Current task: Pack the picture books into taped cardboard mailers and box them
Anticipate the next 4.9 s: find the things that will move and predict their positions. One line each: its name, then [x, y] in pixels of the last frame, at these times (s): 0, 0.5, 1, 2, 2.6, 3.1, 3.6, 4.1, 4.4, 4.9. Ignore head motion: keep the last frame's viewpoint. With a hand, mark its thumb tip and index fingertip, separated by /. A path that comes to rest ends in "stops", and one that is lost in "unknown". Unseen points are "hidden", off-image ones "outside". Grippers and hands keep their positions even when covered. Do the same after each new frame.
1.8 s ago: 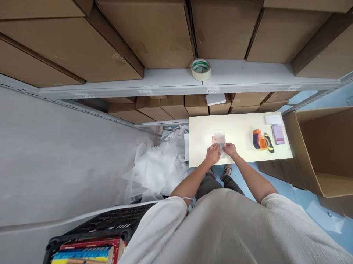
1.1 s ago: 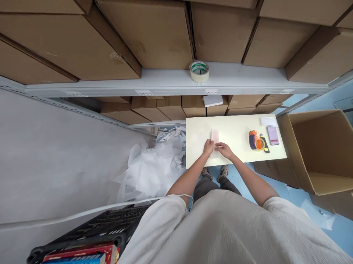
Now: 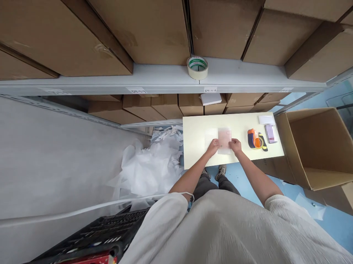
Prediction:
yellow and black utility knife: [263, 142] [263, 142] [263, 142] [252, 135] [212, 139] [210, 141] [214, 154] [222, 157] [229, 147] [240, 133]
left hand: [219, 147]/[219, 141] [220, 148]/[221, 143] [220, 149]/[222, 144] [216, 149]/[217, 145] [196, 151]/[199, 146] [195, 151]/[198, 146] [198, 155]/[201, 149] [201, 160]/[203, 152] [203, 156]/[205, 150] [207, 151]/[209, 146]
right hand: [229, 143]/[229, 140] [232, 143]/[231, 140] [265, 146]/[265, 143] [253, 139]/[250, 137] [214, 141]/[214, 142] [212, 143]/[212, 144] [216, 156]/[216, 156] [223, 157]/[225, 160] [230, 149]/[229, 150] [242, 138]/[238, 135]

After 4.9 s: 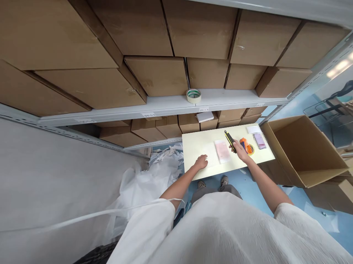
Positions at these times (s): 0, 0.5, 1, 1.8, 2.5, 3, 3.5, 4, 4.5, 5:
small pink book in white foam wrap: [222, 151] [222, 151] [222, 151] [222, 149] [216, 151] [209, 153] [203, 150] [191, 143] [191, 144] [194, 141]
yellow and black utility knife: [231, 139] [241, 98] [239, 96] [243, 95] stops
left hand: [206, 162]/[207, 157] [211, 158]/[211, 154] [213, 155]/[214, 151] [219, 156]/[220, 151] [209, 154]/[211, 152] [202, 158]/[203, 156] [197, 158]/[198, 154] [191, 159]/[191, 151] [191, 159]/[191, 153] [196, 154]/[198, 148]
right hand: [233, 143]/[229, 141] [245, 102]/[244, 97] [244, 99]/[241, 96] unknown

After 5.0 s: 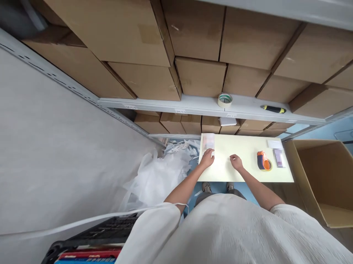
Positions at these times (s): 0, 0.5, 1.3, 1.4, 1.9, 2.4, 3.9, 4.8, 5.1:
cardboard mailer box with white labels: hidden hidden hidden hidden hidden hidden [218, 193] [237, 148] [237, 152]
left hand: [212, 156]/[215, 150] [211, 164]/[211, 156] outside outside unknown
right hand: [231, 158]/[230, 157] [227, 156]/[225, 156] outside outside unknown

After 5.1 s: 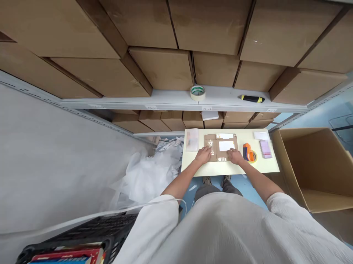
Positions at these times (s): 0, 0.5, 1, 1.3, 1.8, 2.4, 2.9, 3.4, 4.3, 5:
cardboard mailer box with white labels: [221, 147] [221, 146] [217, 147] [217, 148] [219, 146] [220, 137] [218, 141] [218, 141] [218, 139] [220, 138]
left hand: [210, 153]/[212, 148] [210, 149]/[210, 146] [211, 149]/[208, 143] [211, 150]/[208, 144] [208, 144]/[202, 138] [201, 128]/[201, 129] [204, 132]/[204, 130] [205, 132]/[205, 130] [211, 140]/[209, 133] [218, 143]/[215, 132]
right hand: [229, 156]/[227, 152] [230, 148]/[230, 144] [230, 145]/[232, 140] [228, 145]/[230, 139] [234, 141]/[234, 138] [238, 134]/[237, 132] [236, 137]/[233, 137] [233, 140]/[232, 138] [230, 141]/[232, 133] [231, 140]/[230, 132]

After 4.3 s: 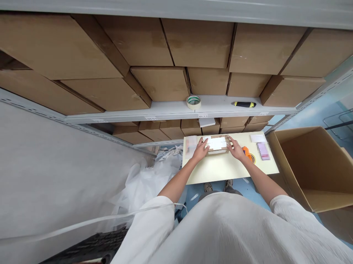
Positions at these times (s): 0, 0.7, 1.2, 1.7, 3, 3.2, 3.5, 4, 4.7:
orange and blue tape dispenser: [248, 155] [248, 155] [248, 155] [248, 155] [247, 154] [246, 151] [238, 138] [224, 144] [224, 145]
cardboard mailer box with white labels: [216, 144] [218, 143] [221, 147] [220, 148] [220, 152] [220, 152] [220, 152] [218, 154] [217, 154]
left hand: [209, 146]/[207, 139] [216, 148]/[213, 138] [218, 153]/[215, 142] [218, 155]/[215, 143] [214, 156]/[216, 150] [215, 156]/[216, 150] [215, 155]/[216, 149] [214, 156]/[216, 149] [216, 142]/[214, 138]
right hand: [228, 145]/[229, 137] [229, 144]/[227, 137] [232, 147]/[230, 141] [232, 149]/[230, 142] [244, 160]/[245, 160] [246, 156]/[246, 157] [243, 145]/[240, 144] [230, 147]/[225, 145] [231, 148]/[226, 147]

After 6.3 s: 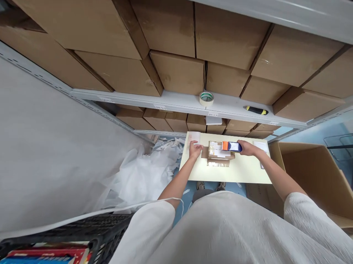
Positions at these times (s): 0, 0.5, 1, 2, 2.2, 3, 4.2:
orange and blue tape dispenser: [232, 147] [230, 146] [231, 147] [237, 149] [249, 150] [244, 152] [245, 152]
cardboard mailer box with white labels: [218, 154] [219, 153] [220, 153] [223, 152] stops
right hand: [242, 152]/[238, 148] [240, 151]/[236, 147] [241, 152]/[237, 148] [247, 155]/[243, 149] [259, 156]/[254, 151] [254, 157]/[249, 152] [248, 156]/[249, 154]

